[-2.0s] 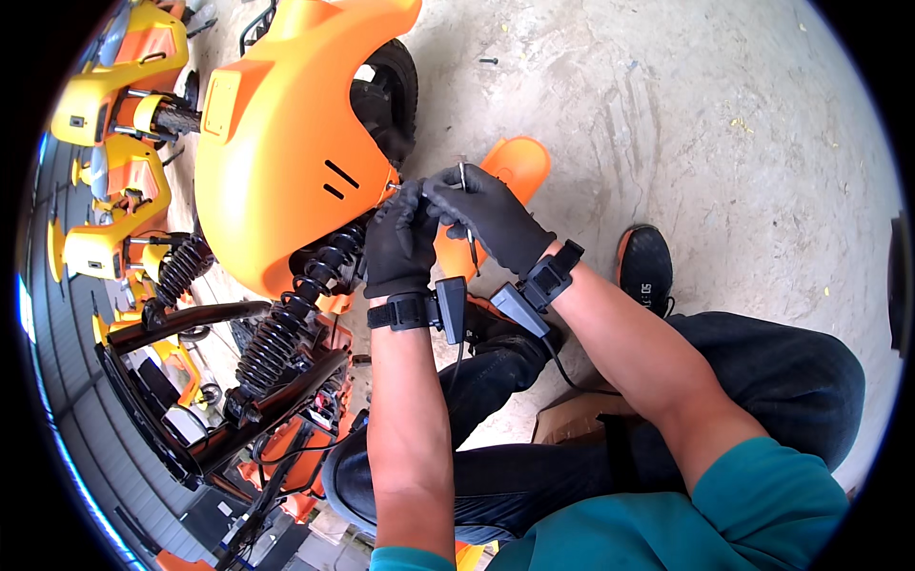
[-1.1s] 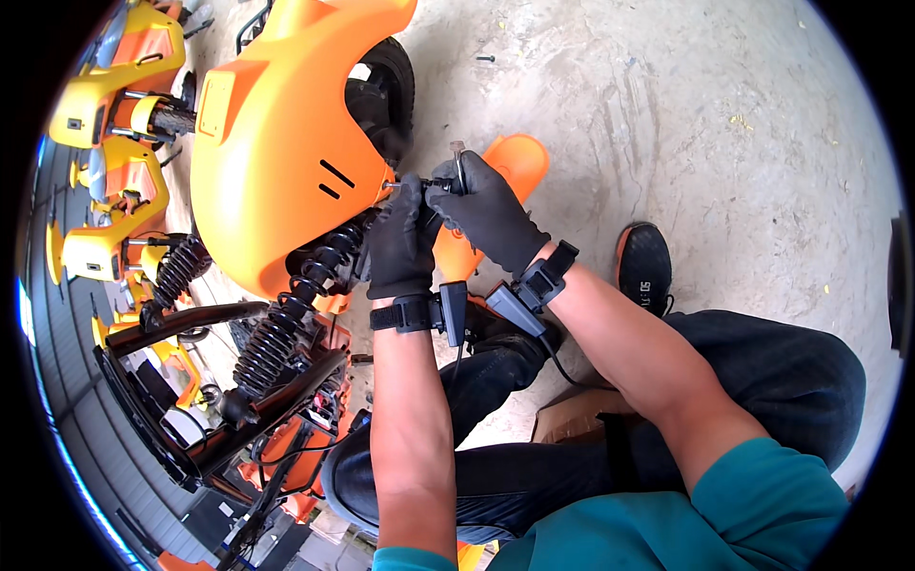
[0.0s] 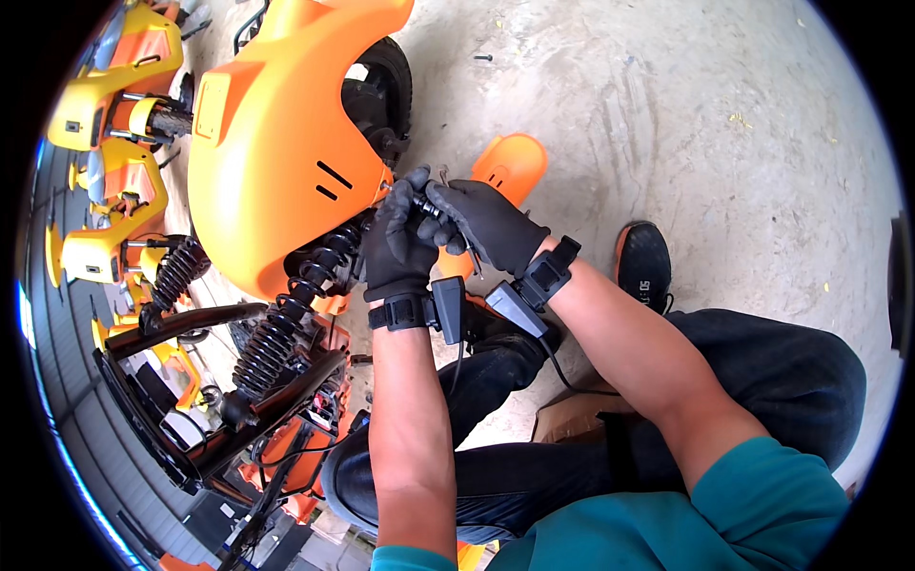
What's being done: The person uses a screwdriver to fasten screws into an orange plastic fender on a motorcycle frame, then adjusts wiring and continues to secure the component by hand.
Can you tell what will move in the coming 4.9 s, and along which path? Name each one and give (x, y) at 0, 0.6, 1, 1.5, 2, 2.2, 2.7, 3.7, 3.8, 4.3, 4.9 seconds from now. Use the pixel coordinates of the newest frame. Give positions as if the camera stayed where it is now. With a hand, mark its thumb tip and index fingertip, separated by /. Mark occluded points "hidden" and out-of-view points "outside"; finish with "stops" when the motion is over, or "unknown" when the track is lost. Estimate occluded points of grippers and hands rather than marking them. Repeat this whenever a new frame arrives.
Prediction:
stubby black screwdriver: (422, 203) (422, 190) (428, 189) (427, 189) (433, 182) (462, 184) (390, 274) (371, 315) (365, 309) stops
thin metal rod tool: (469, 243) (464, 202) (466, 211) (463, 198) (471, 195) (496, 187) (437, 307) hidden hidden hidden hidden
left hand: (406, 193)/(429, 177) (405, 190)/(424, 180) (420, 191)/(433, 180) (420, 194)/(430, 180) (423, 191)/(438, 178) (423, 194)/(485, 193) (405, 309)/(444, 309) (196, 489)/(182, 474) (193, 473)/(178, 461) (202, 444)/(180, 433) (201, 450)/(182, 439)
right hand: (434, 189)/(430, 205) (436, 183)/(435, 188) (436, 190)/(438, 189) (438, 178)/(433, 181) (448, 185)/(450, 180) (472, 205)/(477, 193) (413, 305)/(417, 271) (375, 318)/(380, 322) (369, 314)/(373, 319) (368, 306)/(371, 314) (365, 300)/(370, 317)

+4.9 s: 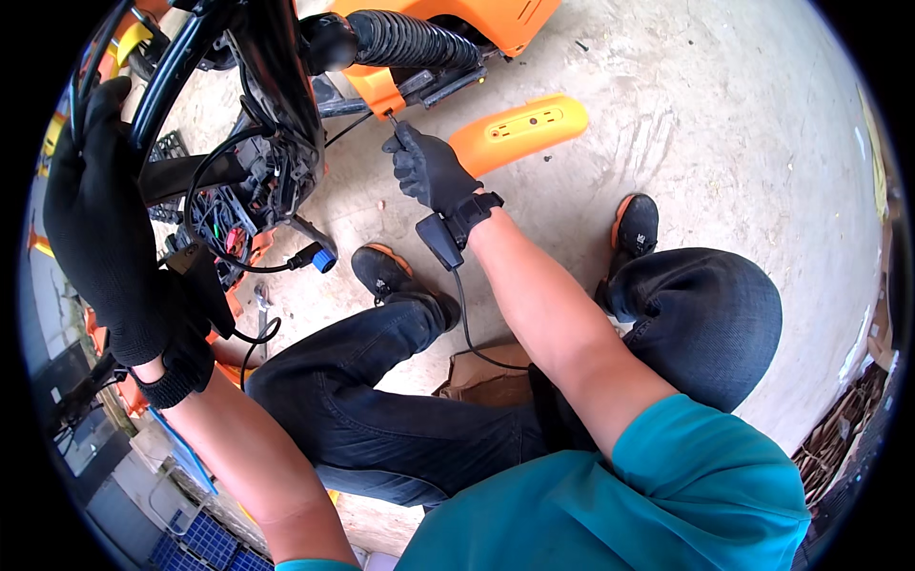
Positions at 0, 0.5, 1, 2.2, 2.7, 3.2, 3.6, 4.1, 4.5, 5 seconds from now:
stubby black screwdriver: (399, 130) (400, 127) (403, 145) (400, 151) (401, 148) (391, 143) (393, 146) (401, 144) stops
thin metal rod tool: hidden hidden (379, 144) (435, 170) (456, 149) (432, 157) (434, 148) (441, 141) (448, 137) (455, 129)
left hand: (120, 121)/(117, 83) (97, 121)/(94, 100) (389, 169)/(394, 172) (394, 148)/(403, 141) (393, 136)/(403, 136) (389, 128)/(400, 131) (392, 130)/(400, 134) (410, 131)/(409, 146) (412, 126)/(415, 141) (410, 126)/(416, 140)
right hand: (406, 126)/(393, 147) (398, 128)/(391, 146) (429, 114)/(398, 121) (460, 118)/(441, 130) (482, 134)/(475, 136) (464, 148)/(458, 149) (464, 131)/(458, 131) (473, 117)/(468, 116) (479, 117)/(476, 115) (481, 109)/(484, 105)

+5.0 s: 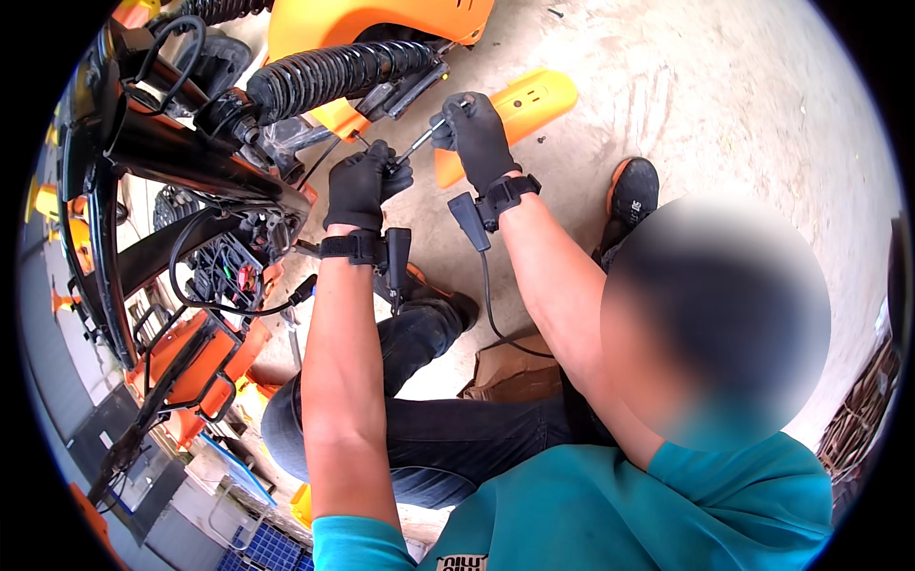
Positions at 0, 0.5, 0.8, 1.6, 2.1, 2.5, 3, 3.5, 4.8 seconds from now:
thin metal rod tool: (427, 134) (311, 208) (381, 125) (426, 176) (418, 187) (420, 166) (396, 125) (396, 112) (421, 166)
left hand: (381, 141)/(393, 153) (391, 165)/(393, 154) (366, 150)/(386, 146) (364, 144)/(387, 145) (364, 146)/(387, 144) (364, 146)/(386, 145) (378, 158)/(387, 152) (368, 144)/(386, 145) (366, 142)/(383, 145)
right hand: (450, 107)/(452, 102) (331, 197)/(320, 180) (376, 100)/(370, 100) (450, 167)/(440, 170) (427, 182)/(418, 187) (438, 157)/(434, 156) (387, 121)/(390, 89) (422, 70)/(413, 73) (438, 156)/(432, 157)

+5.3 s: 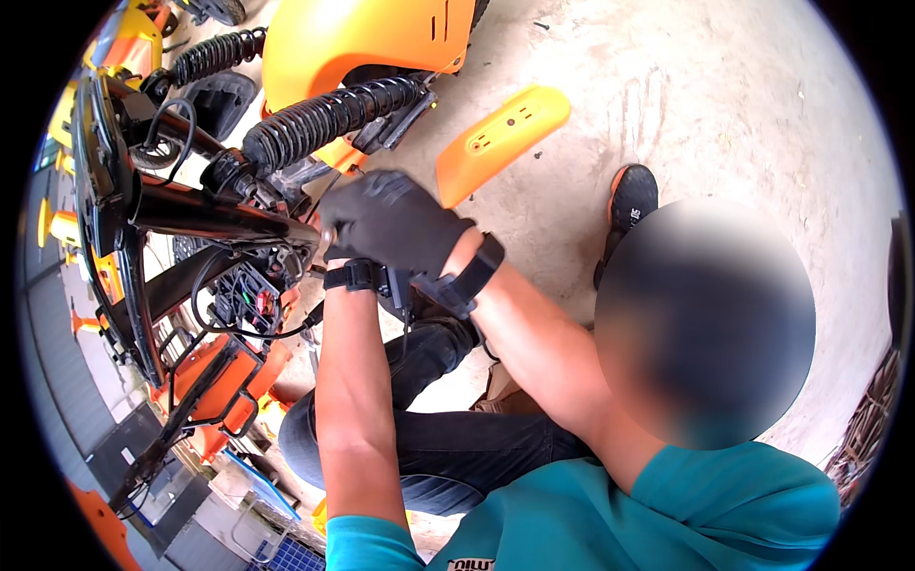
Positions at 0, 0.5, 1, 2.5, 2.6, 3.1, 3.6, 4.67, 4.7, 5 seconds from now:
thin metal rod tool: (327, 234) (445, 175) (421, 211) (431, 192) (429, 202) (417, 218) (419, 211) (436, 202) (433, 201) (418, 208)
left hand: (364, 193)/(374, 183) (361, 178)/(380, 179) (357, 184)/(373, 184) (361, 178)/(381, 178) stops
right hand: (339, 227)/(336, 215) (467, 150)/(458, 156) (439, 199)/(434, 205) (454, 179)/(449, 179) (447, 193)/(440, 195) (428, 215)/(419, 217) (426, 207)/(416, 210) (463, 188)/(447, 192) (460, 190)/(445, 195) (439, 199)/(429, 205)

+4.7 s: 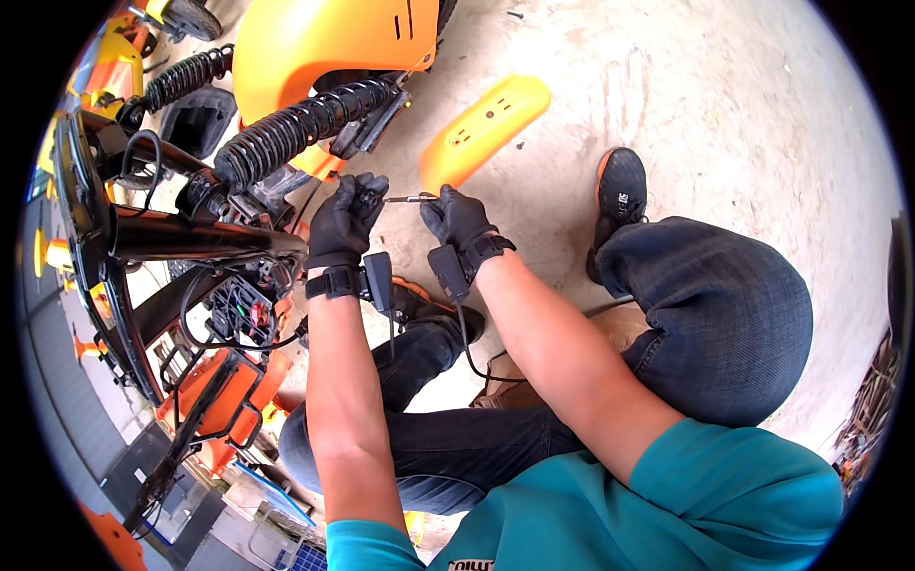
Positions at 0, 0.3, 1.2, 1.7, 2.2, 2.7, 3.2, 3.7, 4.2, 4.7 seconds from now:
thin metal rod tool: (420, 198) (405, 206) (388, 237) (388, 231) (368, 236) (403, 166) (291, 243) (415, 173) (411, 207) (402, 209)
right hand: (446, 185)/(432, 191) (426, 195)/(416, 203) (394, 238)/(386, 249) (396, 232)/(385, 250) (370, 242)/(360, 257) (424, 137)/(417, 139) (305, 243)/(300, 229) (451, 146)/(435, 149) (430, 199)/(421, 204) (421, 197)/(413, 203)

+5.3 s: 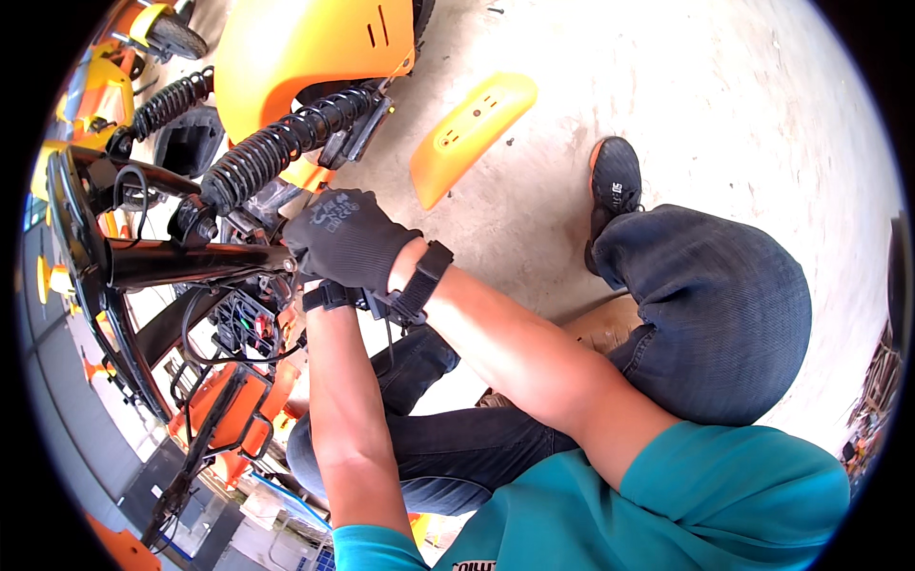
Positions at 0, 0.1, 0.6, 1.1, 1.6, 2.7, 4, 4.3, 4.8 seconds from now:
thin metal rod tool: (293, 261) (288, 239) (408, 204) (396, 220) (338, 171) (394, 227) (315, 177) (413, 170) (400, 254)
right hand: (310, 243)/(310, 227) (302, 228)/(306, 213) (429, 187)/(421, 193) (410, 215)/(403, 221) (347, 169)/(343, 163) (403, 228)/(394, 233) (321, 180)/(319, 177) (428, 120)/(415, 121) (372, 190)/(364, 221)

